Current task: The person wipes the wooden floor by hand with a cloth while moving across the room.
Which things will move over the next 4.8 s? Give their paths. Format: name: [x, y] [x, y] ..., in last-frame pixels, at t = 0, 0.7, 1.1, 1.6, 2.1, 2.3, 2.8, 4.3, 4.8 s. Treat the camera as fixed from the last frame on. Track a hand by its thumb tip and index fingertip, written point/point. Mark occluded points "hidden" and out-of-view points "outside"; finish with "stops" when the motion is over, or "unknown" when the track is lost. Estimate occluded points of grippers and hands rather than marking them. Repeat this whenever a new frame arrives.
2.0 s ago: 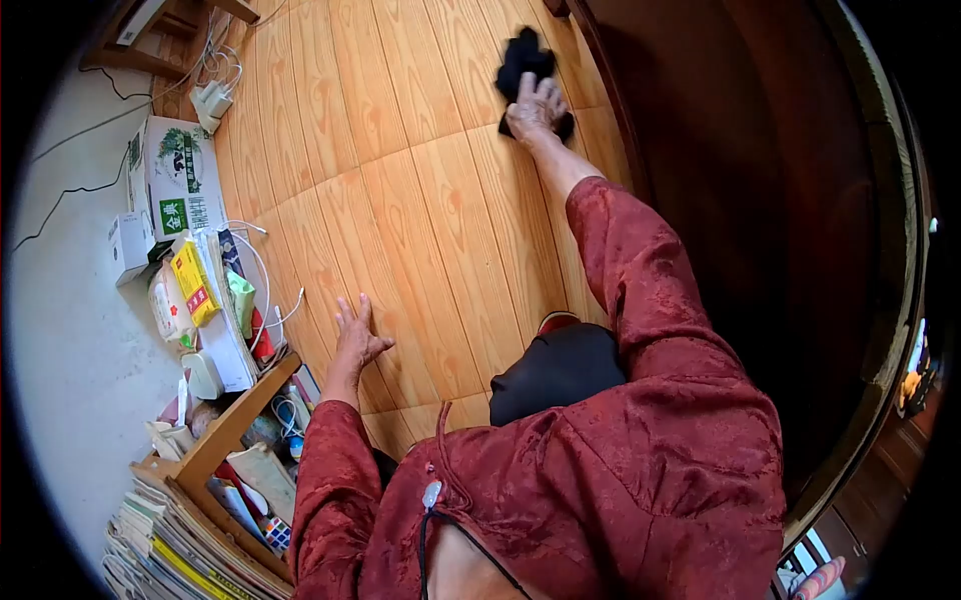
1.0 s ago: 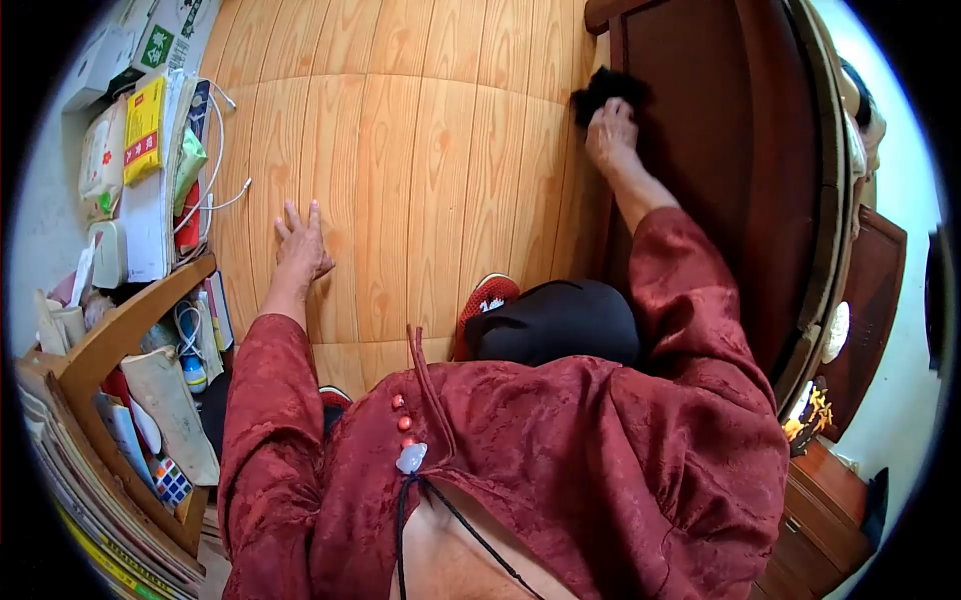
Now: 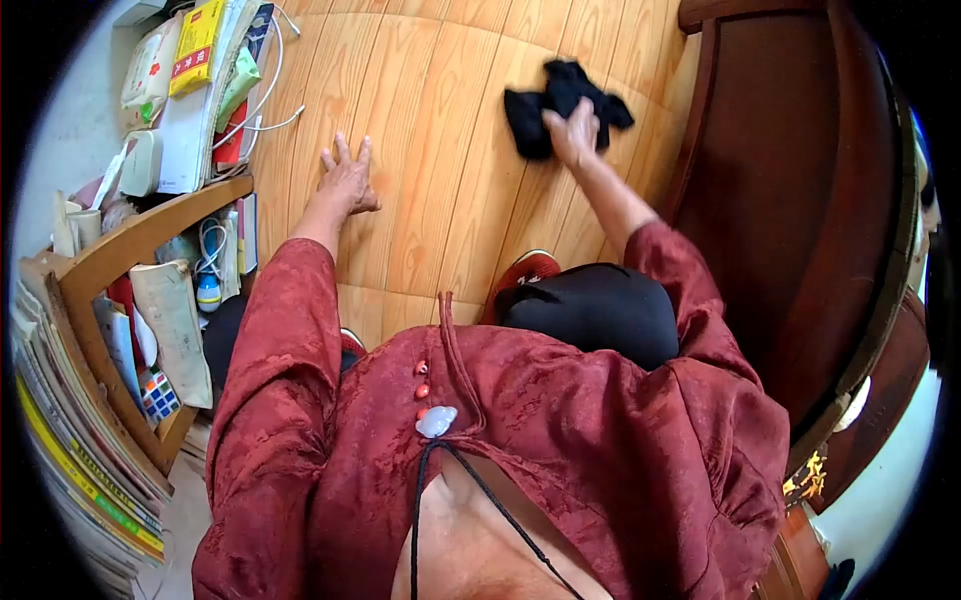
black cloth: [562, 109] [446, 231] [510, 43] [399, 245] [497, 21] [425, 52] [307, 98] outside [469, 73]
left hand: [376, 208]/[365, 137] [373, 208]/[365, 137] [372, 208]/[366, 138] [351, 187]/[350, 143] [368, 220]/[306, 166] [378, 220]/[304, 168] [378, 221]/[308, 174] [378, 221]/[304, 169] [379, 221]/[304, 167]
right hand: [544, 115]/[584, 103] [473, 268]/[458, 263] [539, 55]/[523, 39] [436, 269]/[422, 270] [510, 34]/[501, 18] [429, 68]/[407, 49] [305, 121]/[300, 117] [489, 21]/[466, 5] [506, 84]/[488, 76]

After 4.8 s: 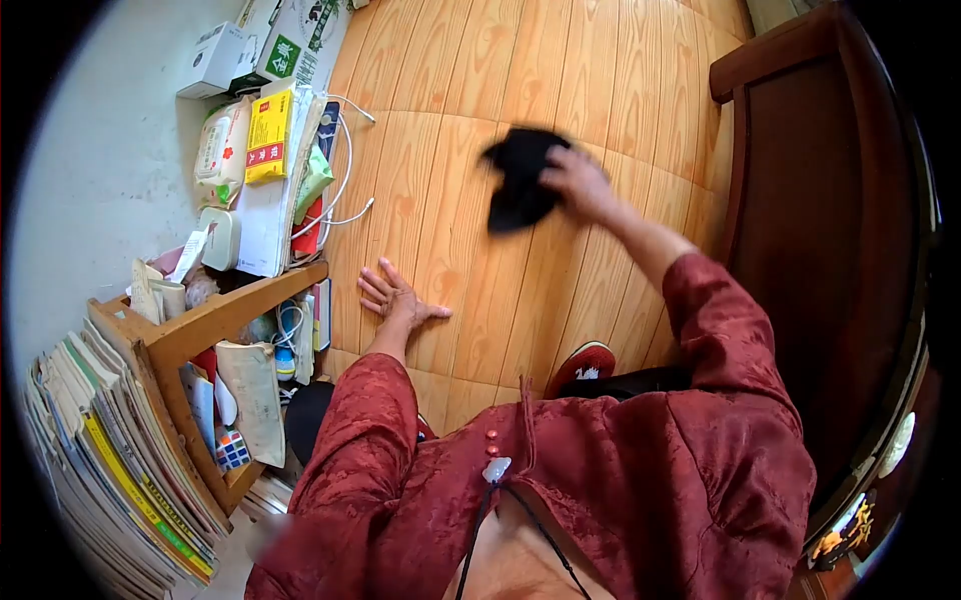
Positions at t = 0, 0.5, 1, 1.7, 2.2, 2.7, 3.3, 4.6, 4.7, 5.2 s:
black cloth: [526, 177] [525, 193] [582, 136] [475, 116] [372, 226] [478, 117] [434, 209] [563, 83] [564, 92] [559, 233]
right hand: [560, 187]/[543, 180] [566, 233]/[540, 226] [616, 154]/[599, 135] [504, 147]/[481, 136] [382, 249]/[361, 240] [485, 110]/[473, 98] [451, 256]/[435, 256] [596, 97]/[573, 84] [581, 125]/[558, 112] [592, 255]/[575, 254]

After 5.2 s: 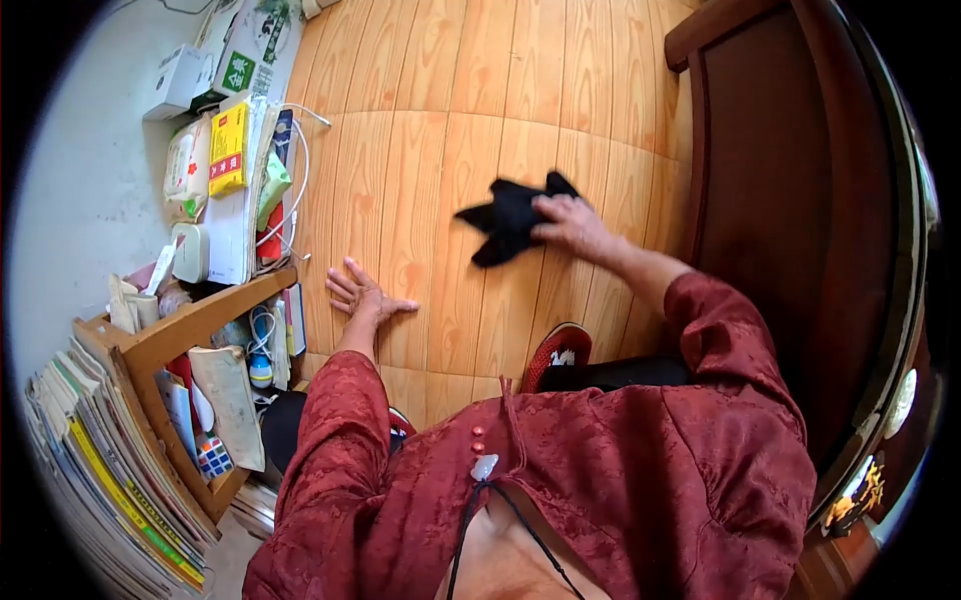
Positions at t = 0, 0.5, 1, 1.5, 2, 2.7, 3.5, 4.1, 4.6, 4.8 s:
black cloth: [517, 214] [511, 171] [534, 134] [541, 117] [536, 48] [528, 41] [471, 98] [462, 124] [363, 182] [348, 129]
left hand: [413, 308]/[342, 261] [414, 307]/[341, 262] [405, 304]/[341, 259] [441, 259]/[384, 222] [439, 266]/[386, 224] [436, 263]/[384, 224] [437, 264]/[384, 223] [505, 156]/[451, 98] [376, 174]/[348, 181] [356, 115]/[334, 125]
right hand: [553, 234]/[536, 234] [524, 220]/[504, 216] [555, 162]/[537, 156] [556, 142]/[543, 138] [533, 65]/[524, 63] [532, 74]/[514, 61] [474, 155]/[455, 138] [585, 101]/[602, 80] stops

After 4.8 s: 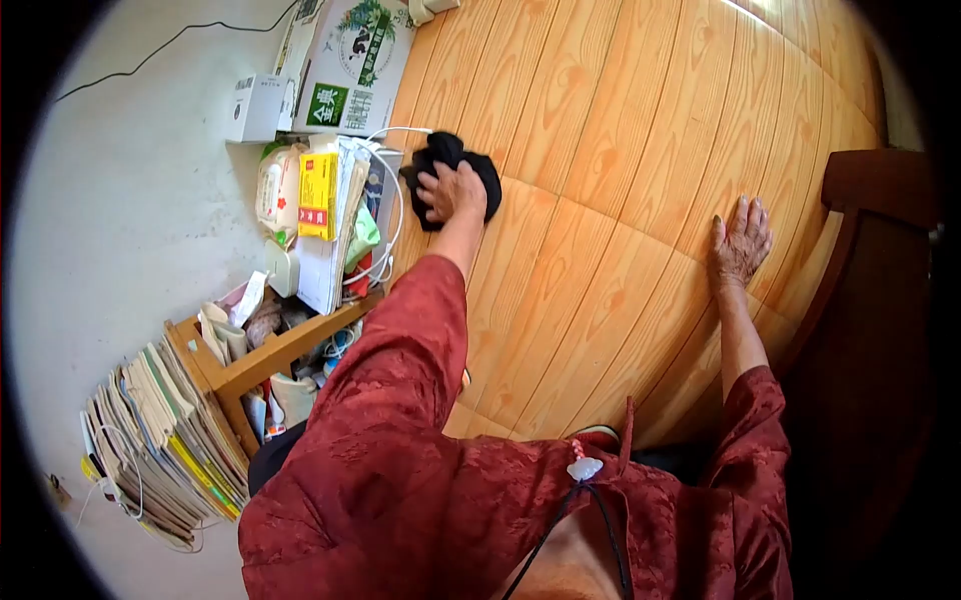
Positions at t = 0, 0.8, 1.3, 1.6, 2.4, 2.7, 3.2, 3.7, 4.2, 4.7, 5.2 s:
black cloth: [452, 178] [460, 93] [559, 43] [604, 100] [633, 97] [665, 105] [679, 174] [661, 168] [630, 134] [615, 166] [619, 143]
left hand: [461, 167]/[438, 167] [478, 105]/[453, 77] [600, 62]/[571, 28] [592, 112]/[600, 90] [646, 126]/[657, 109] [655, 113]/[659, 93] [686, 210]/[698, 205] [641, 196]/[666, 184] [619, 166]/[642, 148] [597, 185]/[616, 170] [629, 175]/[639, 155]

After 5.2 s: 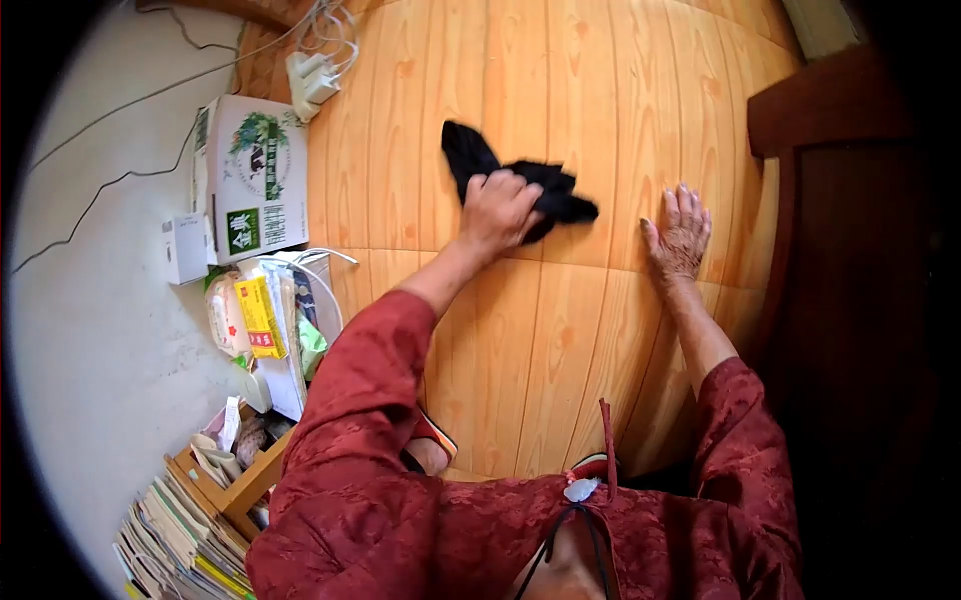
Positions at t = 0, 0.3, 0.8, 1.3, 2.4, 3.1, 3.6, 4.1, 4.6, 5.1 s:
black cloth: [515, 184] [512, 137] [557, 293] [539, 210] [636, 298] [667, 246] [687, 375] [751, 242] [700, 118] [752, 184]
left hand: [536, 213]/[538, 190] [546, 151]/[533, 132] [561, 329]/[573, 320] [542, 191]/[541, 187] [487, 219]/[470, 175] [464, 190]/[435, 114] [461, 197]/[435, 117] [461, 205]/[435, 118] stops
right hand: [646, 221]/[669, 190] [646, 220]/[670, 190] [645, 221]/[670, 191] [645, 218]/[670, 188] [657, 299]/[657, 268] [648, 218]/[674, 190] [690, 377]/[703, 375] [727, 220]/[766, 231] [719, 109]/[720, 95] [759, 181]/[766, 182]

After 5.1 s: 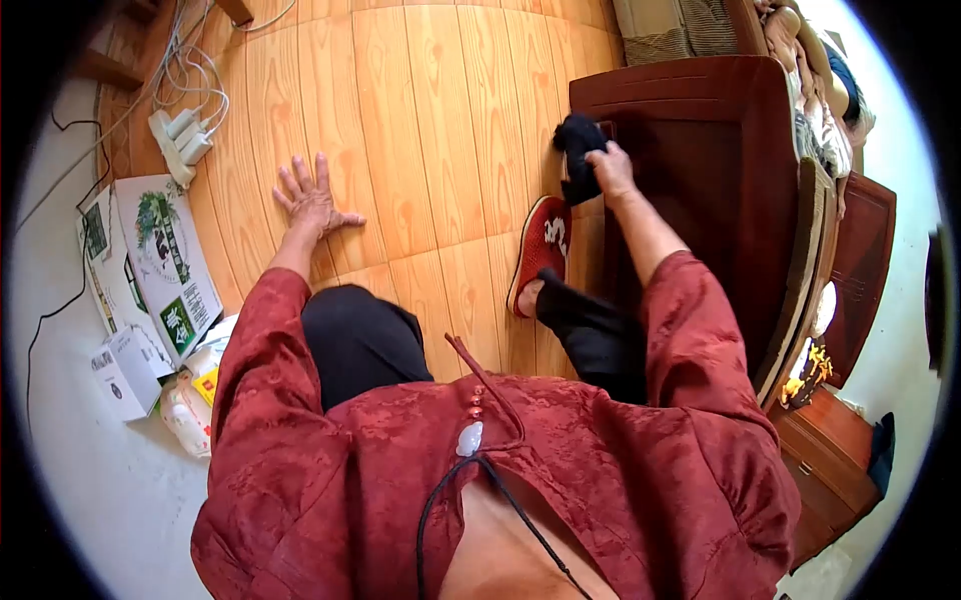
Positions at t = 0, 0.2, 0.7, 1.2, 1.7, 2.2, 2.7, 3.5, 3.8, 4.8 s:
black cloth: [581, 156] [578, 177] [519, 118] [578, 173] [494, 98] [439, 159] [389, 58] [331, 101] [327, 58] [310, 109]
left hand: [360, 226]/[319, 156] [357, 227]/[318, 157] [316, 209]/[247, 181] [318, 211]/[248, 181] unknown
right hand: [587, 155]/[591, 151] [576, 187]/[587, 190] [521, 119]/[535, 102] [588, 163]/[588, 168] [470, 97]/[490, 80] [468, 190]/[448, 170] [418, 68]/[392, 63] [354, 122]/[330, 113] [344, 65]/[317, 53] [343, 119]/[316, 113]

